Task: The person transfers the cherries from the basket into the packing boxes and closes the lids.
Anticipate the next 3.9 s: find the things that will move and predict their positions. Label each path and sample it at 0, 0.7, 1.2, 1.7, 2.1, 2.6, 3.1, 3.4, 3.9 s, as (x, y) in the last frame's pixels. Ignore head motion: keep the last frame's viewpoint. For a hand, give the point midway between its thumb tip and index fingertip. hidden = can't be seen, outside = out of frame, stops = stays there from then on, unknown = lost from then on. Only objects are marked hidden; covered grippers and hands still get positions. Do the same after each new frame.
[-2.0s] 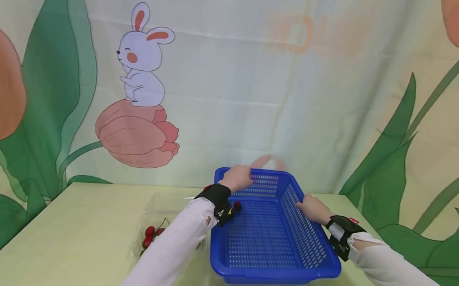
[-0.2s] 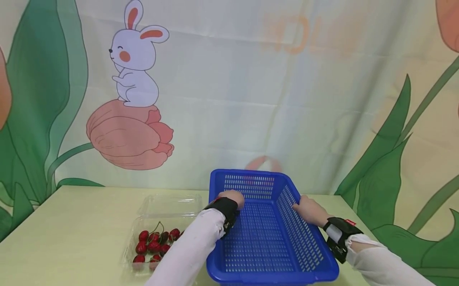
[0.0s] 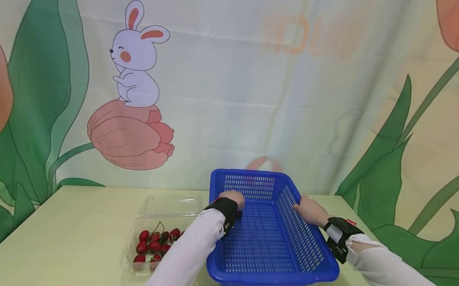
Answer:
small bunch of red cherries: hidden (242, 212) (243, 207) (243, 202) (242, 202) (242, 198) (232, 198) (219, 196) (202, 200)

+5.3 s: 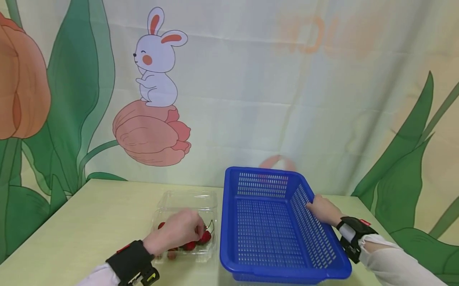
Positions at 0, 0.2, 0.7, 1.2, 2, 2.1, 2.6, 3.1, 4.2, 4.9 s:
blue plastic basket: (279, 225) (279, 225) (279, 225) (279, 225) (279, 225) (279, 225) (279, 225) (280, 226) (293, 228) (309, 229)
left hand: (197, 225) (197, 227) (195, 231) (199, 227) (222, 202) (225, 202) (223, 200) (222, 197) (233, 199) (246, 200)
right hand: (296, 196) (296, 196) (296, 195) (296, 196) (296, 195) (296, 195) (296, 195) (295, 197) (306, 202) (317, 200)

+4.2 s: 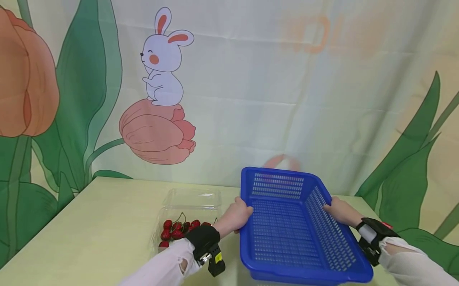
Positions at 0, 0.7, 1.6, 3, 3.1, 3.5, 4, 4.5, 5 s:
blue plastic basket: (298, 226) (314, 228) (319, 228) (319, 228) (319, 228) (322, 228) (339, 228) (356, 229) (365, 230)
clear plastic clamshell box: (189, 224) (189, 224) (189, 224) (189, 224) (189, 224) (189, 224) (192, 225) (198, 225) (203, 225)
left hand: (238, 197) (251, 199) (254, 199) (172, 203) (165, 205) (161, 215) (165, 216) (171, 216) (176, 216)
right hand: (310, 201) (321, 199) (326, 190) (255, 205) (256, 206) (258, 207) (271, 207) (286, 208) (295, 209)

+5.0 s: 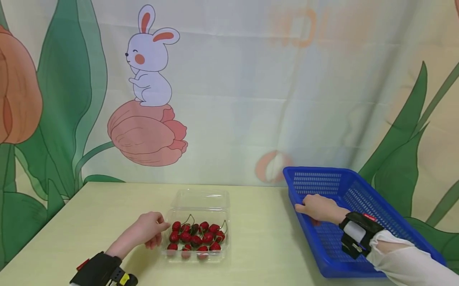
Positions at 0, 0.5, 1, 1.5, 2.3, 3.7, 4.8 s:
clear plastic clamshell box: (197, 226) (201, 226) (202, 228) (209, 230) (214, 231) (225, 232) (225, 230)
left hand: (169, 218) (173, 218) (175, 219) (180, 219) (185, 220) (194, 222) (195, 222)
right hand: (289, 206) (293, 206) (290, 192) (264, 193) (233, 217) (248, 221) (248, 198)

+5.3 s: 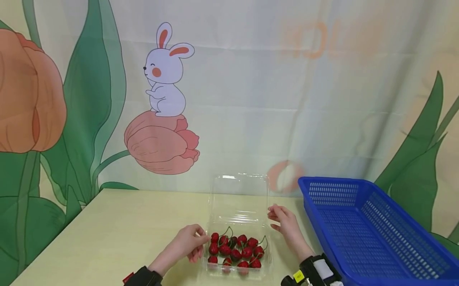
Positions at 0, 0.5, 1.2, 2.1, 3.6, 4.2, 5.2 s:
clear plastic clamshell box: (237, 238) (237, 239) (235, 240) (238, 240) (239, 238) (233, 230) (230, 226)
left hand: (206, 228) (206, 225) (203, 220) (205, 231) (203, 237) (202, 231) (199, 226)
right hand: (263, 201) (262, 205) (259, 214) (259, 216) (259, 217) (258, 218) (254, 224)

